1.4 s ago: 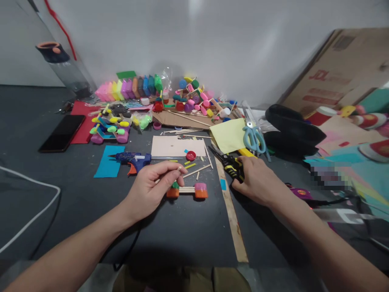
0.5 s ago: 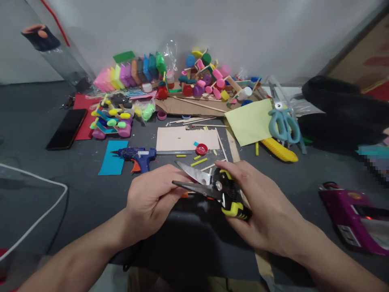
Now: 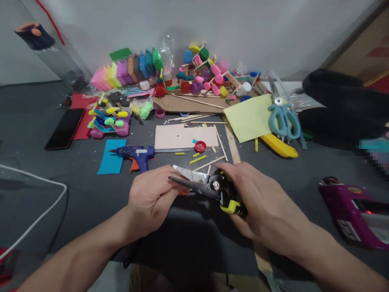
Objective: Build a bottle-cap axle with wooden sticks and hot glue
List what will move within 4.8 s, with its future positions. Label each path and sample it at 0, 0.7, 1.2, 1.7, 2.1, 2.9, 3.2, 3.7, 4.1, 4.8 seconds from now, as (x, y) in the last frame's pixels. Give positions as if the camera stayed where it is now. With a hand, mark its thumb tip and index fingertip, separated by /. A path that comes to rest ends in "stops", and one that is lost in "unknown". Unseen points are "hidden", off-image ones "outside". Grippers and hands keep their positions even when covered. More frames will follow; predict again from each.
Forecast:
black and yellow snips: (218, 187) (221, 192) (221, 192) (229, 189) (226, 195) (228, 198) (232, 194) (227, 196) stops
short wooden stick: hidden (189, 183) (190, 182) (191, 181) (193, 184) (196, 189) (198, 192) hidden hidden hidden
left hand: (183, 178)/(189, 194) (185, 180)/(187, 198) (185, 182)/(189, 199) (191, 182)/(203, 191) (197, 188)/(204, 206) (196, 193)/(199, 214) (195, 189)/(204, 204) (194, 186)/(204, 199) (192, 182)/(192, 195) (193, 184)/(195, 197)
right hand: (232, 199)/(215, 171) (230, 201)/(215, 174) (230, 203)/(215, 176) (233, 199)/(218, 175) (236, 204)/(218, 181) (234, 206)/(220, 187) (232, 203)/(219, 181) stops

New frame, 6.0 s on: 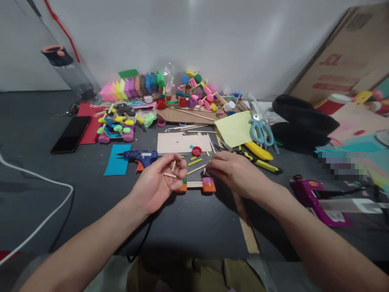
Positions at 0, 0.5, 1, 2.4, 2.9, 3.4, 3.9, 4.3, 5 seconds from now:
short wooden stick: (170, 175) (173, 174) (177, 165) (188, 160) (188, 159) (186, 160) (185, 162) (182, 162) (185, 164)
short wooden stick: (173, 165) (173, 163) (179, 161) (191, 159) (190, 161) (191, 163) (193, 165) (190, 164) (186, 164)
left hand: (175, 156)/(180, 158) (172, 152)/(181, 151) (172, 153)/(186, 150) (193, 162)/(195, 172) (190, 162)/(190, 168) (193, 162)/(190, 172) (194, 163)/(192, 170) (194, 163)/(189, 176) (193, 171)/(190, 187)
right hand: (211, 168)/(208, 171) (200, 165)/(199, 167) (181, 166)/(181, 170) (186, 161)/(185, 167) (188, 161)/(181, 154) (183, 174)/(179, 152) (187, 168)/(178, 156) (186, 171)/(178, 153) (184, 164)/(179, 160)

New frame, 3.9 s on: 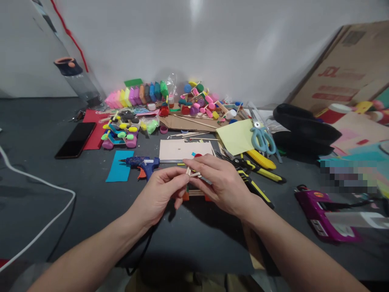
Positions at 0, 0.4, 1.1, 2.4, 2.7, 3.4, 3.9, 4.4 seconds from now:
short wooden stick: (188, 171) (185, 171) (187, 173) (189, 176) (188, 178) (189, 180) (190, 180) (187, 173)
left hand: (196, 173)/(195, 179) (197, 173)/(191, 185) (195, 180)/(193, 197) (192, 171)/(194, 181) (197, 179)/(194, 192) (194, 179)/(193, 194) (196, 180)/(192, 192) (192, 168)/(186, 184)
right hand: (189, 177)/(181, 165) (188, 180)/(180, 161) (187, 174)/(181, 169) (187, 181)/(180, 171) (185, 187)/(177, 173) (186, 188)/(179, 176) (187, 187)/(180, 177) (187, 178)/(184, 167)

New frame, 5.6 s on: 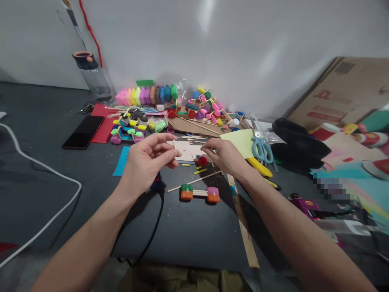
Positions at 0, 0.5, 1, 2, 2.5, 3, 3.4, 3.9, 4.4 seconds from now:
blue hot glue gun: (152, 174) (152, 174) (152, 174) (259, 142) (254, 146) (235, 154) (234, 155) (234, 154) (258, 153)
short wooden stick: (174, 145) (169, 140) (149, 126) (163, 150) (204, 173) (210, 185) (209, 188) (208, 186) (194, 166)
left hand: (181, 151)/(177, 140) (175, 146)/(169, 134) (160, 132)/(149, 120) (169, 157)/(161, 134) (205, 179)/(207, 164) (208, 189)/(217, 173) (208, 190)/(214, 181) (201, 189)/(210, 178) (194, 172)/(195, 158)
right hand: (202, 149)/(199, 151) (201, 150)/(206, 152) (173, 161)/(179, 163) (239, 159)/(242, 173) (222, 168)/(222, 174) (212, 180)/(215, 186) (212, 183)/(215, 188) (216, 176)/(214, 181) (251, 166)/(236, 167)

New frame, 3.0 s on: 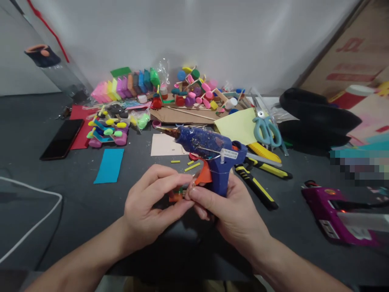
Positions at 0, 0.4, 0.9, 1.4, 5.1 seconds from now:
blue hot glue gun: (213, 148) (212, 150) (211, 149) (243, 146) hidden
short wooden stick: (187, 192) (187, 196) (188, 191) (165, 169) (153, 158)
left hand: (189, 196)/(194, 176) (189, 196)/(194, 185) (183, 194)/(188, 182) (168, 177)/(164, 159) (155, 167)/(149, 146)
right hand: (186, 187)/(194, 193) (186, 191)/(195, 195) (192, 180)/(196, 184) (238, 163)/(222, 164) unknown

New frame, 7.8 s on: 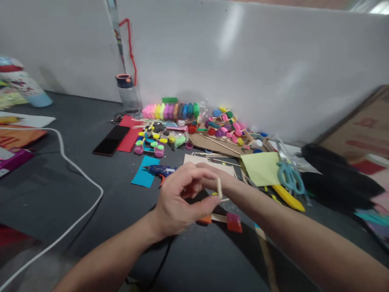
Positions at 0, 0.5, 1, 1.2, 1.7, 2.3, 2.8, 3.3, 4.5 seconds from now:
short wooden stick: (219, 188) (206, 181) (206, 181) (207, 183) (214, 198) (214, 199) (214, 200) (214, 200) (225, 260)
short wooden stick: hidden (222, 177) (215, 175) (214, 174) (275, 189) (254, 191) (245, 193) (240, 195) (227, 262)
left hand: (222, 196)/(221, 179) (211, 187)/(214, 171) (210, 186)/(214, 173) (212, 189)/(216, 175) (221, 202)/(230, 188) (219, 202)/(228, 187) (218, 202)/(228, 189) (219, 202)/(227, 189) (225, 207)/(234, 200)
right hand: (181, 176)/(186, 180) (221, 185)/(219, 187) (211, 175)/(211, 176) (211, 175)/(210, 176) (234, 203)/(231, 189) (232, 202)/(230, 190) (233, 202)/(228, 192) (234, 203)/(228, 192) (242, 272)/(231, 259)

